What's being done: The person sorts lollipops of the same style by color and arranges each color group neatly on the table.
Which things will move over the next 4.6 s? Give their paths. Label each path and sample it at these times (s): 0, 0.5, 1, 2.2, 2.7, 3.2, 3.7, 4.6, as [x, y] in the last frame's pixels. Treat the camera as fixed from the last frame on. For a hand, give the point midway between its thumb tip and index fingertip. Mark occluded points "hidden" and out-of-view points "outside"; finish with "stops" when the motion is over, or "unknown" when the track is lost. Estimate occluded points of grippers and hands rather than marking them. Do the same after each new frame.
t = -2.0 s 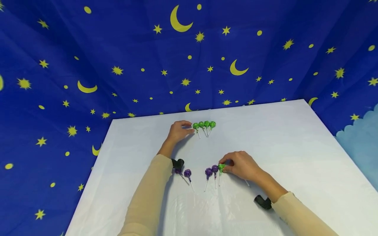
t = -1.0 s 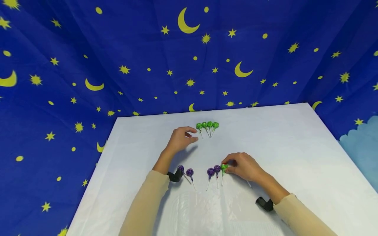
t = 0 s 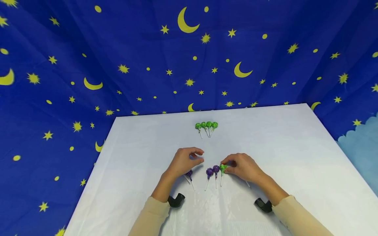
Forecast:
green lollipop: [223, 168] [223, 168] [222, 168] [221, 166] [222, 159] [222, 151] [222, 142] [220, 130]
left hand: [202, 157] [207, 166] [209, 169] [209, 172] stops
right hand: [222, 168] [222, 168] [222, 168] [220, 166] [222, 159] [222, 151] [221, 141] [220, 129]

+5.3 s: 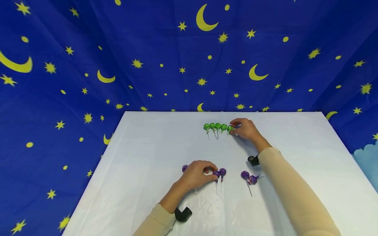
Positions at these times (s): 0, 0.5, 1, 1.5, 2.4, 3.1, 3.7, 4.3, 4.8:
right hand: [229, 127] [231, 126] [234, 132] [234, 141] [239, 162] [244, 174] [249, 179] [249, 182] [252, 178]

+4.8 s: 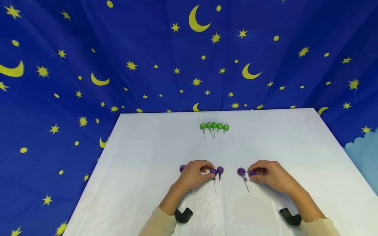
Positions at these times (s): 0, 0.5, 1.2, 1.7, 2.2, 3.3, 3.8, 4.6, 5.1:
purple lollipop: [213, 173] [213, 172] [212, 170] [210, 160] [213, 152] [213, 141] stops
left hand: [213, 172] [213, 171] [213, 170] [210, 159] [213, 151] [214, 139] [214, 138] [213, 138] [209, 146]

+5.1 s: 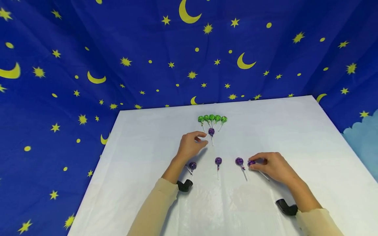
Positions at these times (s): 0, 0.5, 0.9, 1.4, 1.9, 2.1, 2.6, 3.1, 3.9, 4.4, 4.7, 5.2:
purple lollipop: [252, 163] [251, 164] [252, 164] [251, 164] [251, 163] [252, 164] [252, 163] [248, 157] [234, 142] [224, 136] [220, 134] [217, 132]
left hand: [206, 139] [199, 148] [187, 152] [180, 158] stops
right hand: [249, 165] [248, 165] [248, 165] [247, 165] [248, 165] [248, 165] [248, 164] [245, 158] [231, 142] [221, 136] [218, 133] [215, 132]

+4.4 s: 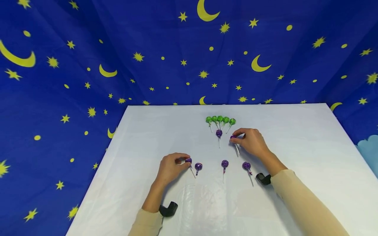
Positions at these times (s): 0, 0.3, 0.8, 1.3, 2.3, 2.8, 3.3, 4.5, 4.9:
purple lollipop: [233, 138] [229, 136] [226, 134] stops
right hand: [230, 139] [227, 136] [223, 133] [222, 133] [231, 137] [236, 148] [241, 155] [244, 166] [243, 167]

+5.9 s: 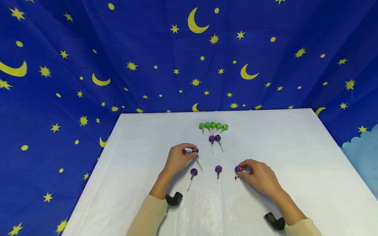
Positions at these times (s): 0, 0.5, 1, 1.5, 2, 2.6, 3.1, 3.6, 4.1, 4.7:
purple lollipop: [195, 151] [199, 144] [203, 142] [204, 140] stops
left hand: [195, 150] [200, 143] [203, 142] [205, 140] [206, 138] [206, 138] [202, 139] [198, 145] [192, 156] [190, 167]

